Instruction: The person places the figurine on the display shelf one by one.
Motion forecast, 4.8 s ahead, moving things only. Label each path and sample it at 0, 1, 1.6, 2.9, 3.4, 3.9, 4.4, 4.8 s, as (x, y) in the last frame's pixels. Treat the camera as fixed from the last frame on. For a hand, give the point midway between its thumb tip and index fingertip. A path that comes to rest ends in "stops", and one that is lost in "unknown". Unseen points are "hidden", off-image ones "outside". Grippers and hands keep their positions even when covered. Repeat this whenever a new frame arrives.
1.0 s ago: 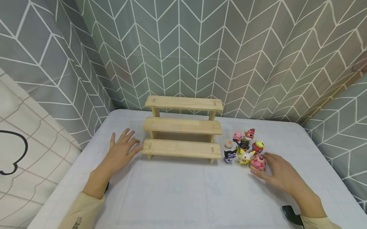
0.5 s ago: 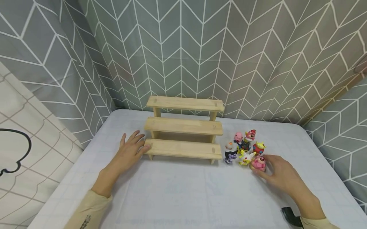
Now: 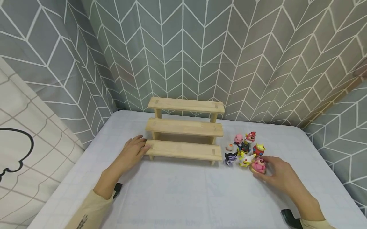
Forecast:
pink bear figurine on a round tan base: (259, 166) (261, 167) (261, 161) (246, 145) (234, 135) (220, 125) (206, 115) (196, 111)
right hand: (259, 168) (261, 169) (261, 163) (245, 146) (232, 136) (219, 127) (204, 116) (194, 112)

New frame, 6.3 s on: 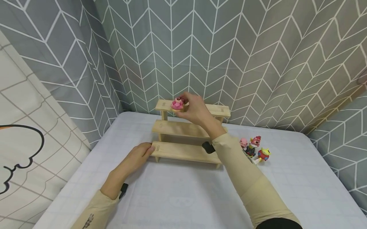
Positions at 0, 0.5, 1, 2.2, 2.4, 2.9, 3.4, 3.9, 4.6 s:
pink bear figurine on a round tan base: (177, 104) (173, 102) (170, 101) stops
right hand: (175, 106) (172, 103) (172, 103) (181, 110) (186, 111) (198, 118) (207, 126) (228, 132) (258, 141)

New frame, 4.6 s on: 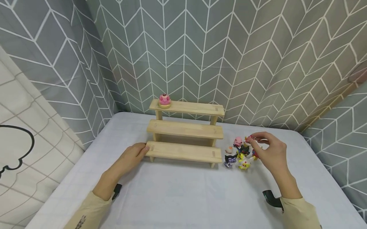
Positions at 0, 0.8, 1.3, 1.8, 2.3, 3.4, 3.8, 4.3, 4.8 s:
green alien figurine in red outfit: (255, 154) (255, 154) (259, 152) (264, 147) (264, 143) (232, 128) (224, 124) (213, 116) (203, 106)
right hand: (252, 139) (264, 145) (257, 154) (261, 149) (261, 146) (229, 132) (222, 126) (210, 118) (201, 108)

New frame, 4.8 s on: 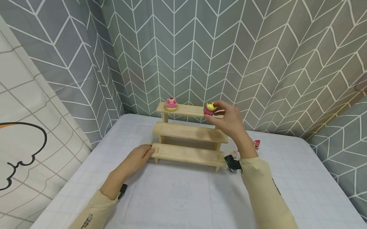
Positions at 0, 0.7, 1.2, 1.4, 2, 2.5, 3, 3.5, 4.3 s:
green alien figurine in red outfit: (210, 109) (199, 105) (195, 104) stops
right hand: (207, 111) (196, 105) (192, 105) (192, 105) (201, 112) (206, 117) (211, 123) (229, 127) (252, 133)

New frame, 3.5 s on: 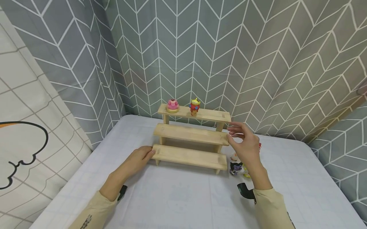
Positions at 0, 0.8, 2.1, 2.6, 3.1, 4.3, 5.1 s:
pink bear figurine with red hat and white cup: hidden hidden (256, 148) (256, 148) (259, 146) (251, 133) (244, 127)
right hand: (230, 130) (253, 136) (257, 146) (256, 151) (258, 149) (251, 135) (242, 129)

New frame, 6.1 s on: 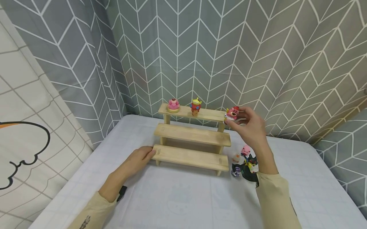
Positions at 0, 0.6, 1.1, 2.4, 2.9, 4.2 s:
pink bear figurine with red hat and white cup: (232, 114) (222, 110) (219, 108) stops
right hand: (231, 116) (220, 112) (218, 111) (229, 121) (241, 129) (277, 158)

